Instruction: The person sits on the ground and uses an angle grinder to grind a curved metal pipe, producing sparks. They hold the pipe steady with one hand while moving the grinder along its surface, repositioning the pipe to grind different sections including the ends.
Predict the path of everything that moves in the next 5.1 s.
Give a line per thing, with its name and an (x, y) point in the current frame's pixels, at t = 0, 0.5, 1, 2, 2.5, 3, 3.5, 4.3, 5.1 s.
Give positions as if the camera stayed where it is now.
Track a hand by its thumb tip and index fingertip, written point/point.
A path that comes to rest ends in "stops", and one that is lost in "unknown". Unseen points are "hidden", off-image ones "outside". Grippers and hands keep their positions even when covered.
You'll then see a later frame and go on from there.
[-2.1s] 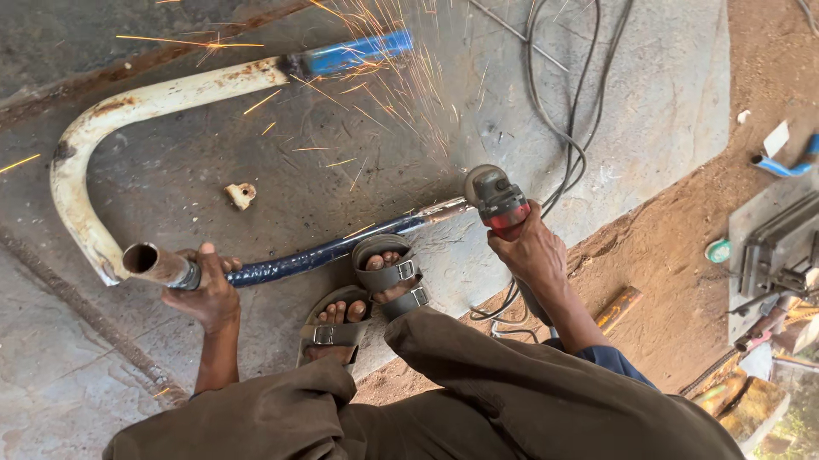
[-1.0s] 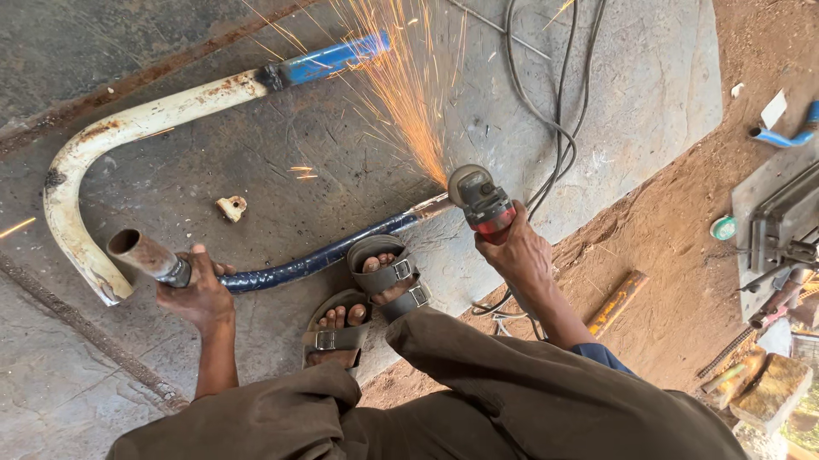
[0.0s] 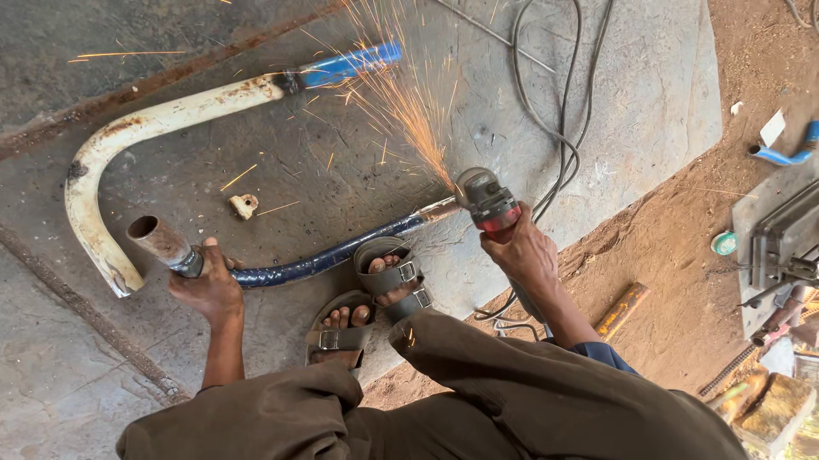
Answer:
red and black angle grinder: (499, 221) (497, 219) (519, 237) (502, 230) (519, 214) (479, 232) (478, 225) (478, 223) (479, 238)
dark blue curved metal pipe: (305, 267) (306, 269) (318, 261) (322, 256) (330, 249) (356, 261) (358, 260) stops
left hand: (211, 230)/(209, 244) (210, 234)/(210, 250) (209, 214)/(193, 225) (322, 271)/(308, 246) (324, 266)/(315, 237) (337, 301)/(332, 270) stops
right hand: (482, 239)/(522, 200) (483, 239)/(523, 198) (494, 249)/(534, 229) (486, 245)/(520, 208) (496, 228)/(531, 215) (461, 235)/(492, 230) (458, 225)/(488, 216) (456, 226)/(486, 215) (464, 239)/(484, 231)

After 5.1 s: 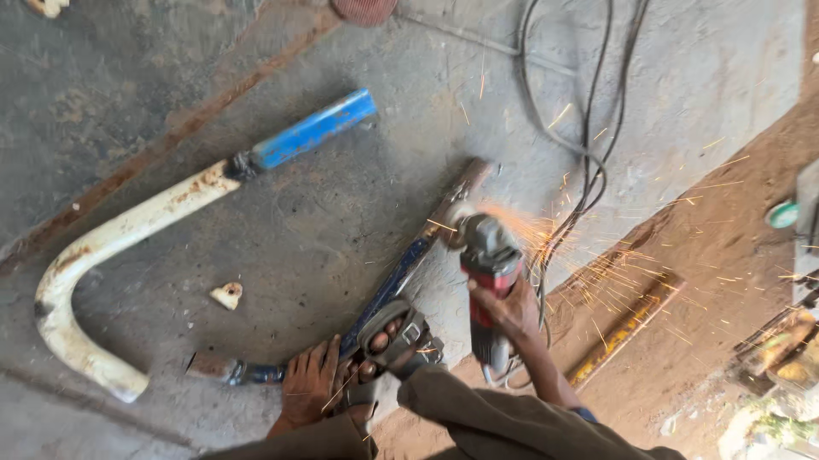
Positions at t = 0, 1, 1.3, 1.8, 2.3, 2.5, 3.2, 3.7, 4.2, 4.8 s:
red and black angle grinder: (491, 277) (488, 273) (492, 264) (487, 258) (497, 266) (498, 273) (499, 272) (495, 281) (499, 274) (495, 274)
right hand: (473, 285)/(497, 262) (465, 283)/(508, 262) (464, 279)/(510, 252) (465, 278)/(507, 254) (471, 281)/(514, 254) (474, 283)/(515, 256) (478, 282)/(514, 264) (477, 284)/(500, 265) (481, 278)/(497, 258) (478, 278)/(487, 261)

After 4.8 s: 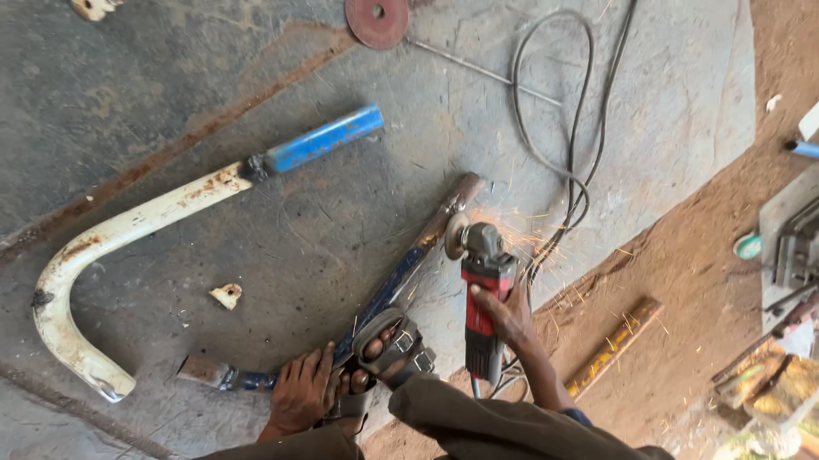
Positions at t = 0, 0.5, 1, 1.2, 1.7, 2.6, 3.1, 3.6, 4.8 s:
red and black angle grinder: (486, 286) (508, 241) (507, 203) (500, 205) (499, 214) (499, 209) (495, 230) (497, 240) (496, 208)
dark blue curved metal pipe: (358, 327) (354, 332) (353, 334) (349, 338) (346, 344) (351, 335) (354, 324) (357, 323) (307, 342)
left hand: (342, 369)/(332, 337) (343, 368)/(332, 336) (348, 359)/(331, 337) (349, 358)/(331, 337) (349, 361)/(331, 339) (348, 358)/(330, 336) (347, 355)/(332, 335) (346, 353)/(329, 336) (311, 367)/(279, 359)
right hand: (471, 289)/(479, 274) (491, 266)/(526, 231) (507, 232)/(536, 187) (499, 235)/(527, 185) (499, 246)/(528, 179) (484, 236)/(517, 186) (477, 243)/(515, 196) (474, 247)/(518, 204) (479, 234)/(516, 201)

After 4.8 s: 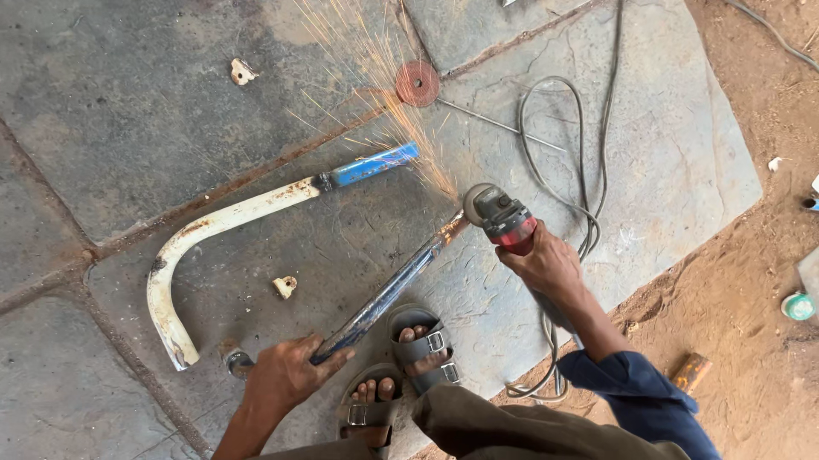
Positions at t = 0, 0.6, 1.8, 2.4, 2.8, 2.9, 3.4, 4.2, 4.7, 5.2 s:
dark blue curved metal pipe: (346, 336) (345, 341) (326, 310) (326, 314) (324, 313) (326, 310) (327, 309) (322, 315) (322, 316) (321, 304)
left hand: (348, 357)/(320, 351) (346, 360)/(316, 356) (322, 331)/(288, 344) (322, 334)/(291, 342) (320, 333)/(288, 344) (320, 333)/(290, 340) (323, 330)/(293, 340) (321, 334)/(286, 345) (325, 333)/(297, 339) (313, 325)/(282, 334)
right hand: (499, 253)/(531, 229) (499, 246)/(527, 216) (496, 260)/(527, 240) (498, 261)/(527, 240) (499, 260)/(527, 238) (498, 261)/(524, 237) (492, 244)/(523, 223) (489, 247)/(521, 224) stops

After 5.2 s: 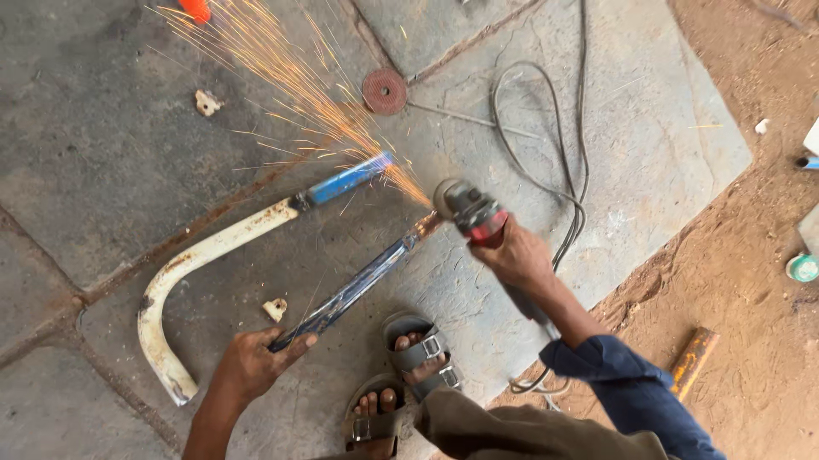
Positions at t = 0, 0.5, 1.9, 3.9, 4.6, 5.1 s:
red and black angle grinder: (486, 227) (489, 219) (487, 218) (505, 199) (485, 224) (485, 212)
dark blue curved metal pipe: (315, 321) (300, 299) (303, 301) (348, 298) (296, 283) (295, 284)
left hand: (308, 343)/(280, 354) (294, 317)/(276, 330) (294, 324)/(288, 322) (341, 336)/(323, 319) (290, 301)/(267, 309) (293, 305)/(270, 314)
right hand: (472, 245)/(503, 220) (471, 242)/(503, 217) (471, 240)/(506, 220) (484, 220)/(503, 197) (475, 242)/(508, 215) (468, 235)/(501, 211)

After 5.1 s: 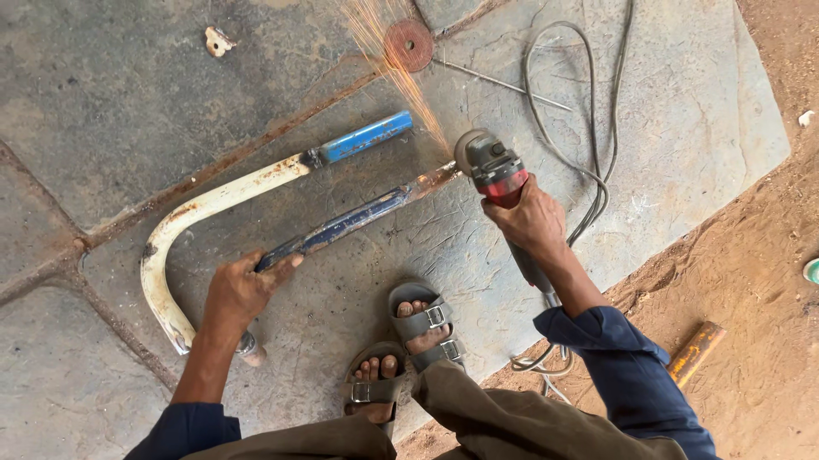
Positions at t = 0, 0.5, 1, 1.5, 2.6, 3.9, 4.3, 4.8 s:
red and black angle grinder: (503, 185) (500, 182) (497, 188) (490, 198) (487, 192) (507, 195) (499, 196) (501, 196)
dark blue curved metal pipe: (301, 245) (300, 245) (299, 247) (303, 245) (306, 244) (323, 284) (319, 277) (320, 277)
left hand: (297, 266)/(274, 273) (294, 264)/(263, 258) (293, 265)/(281, 264) (291, 255)/(276, 285) (285, 250)/(281, 288) (329, 305)/(296, 309) (326, 297)/(291, 293) (324, 295)/(291, 296)

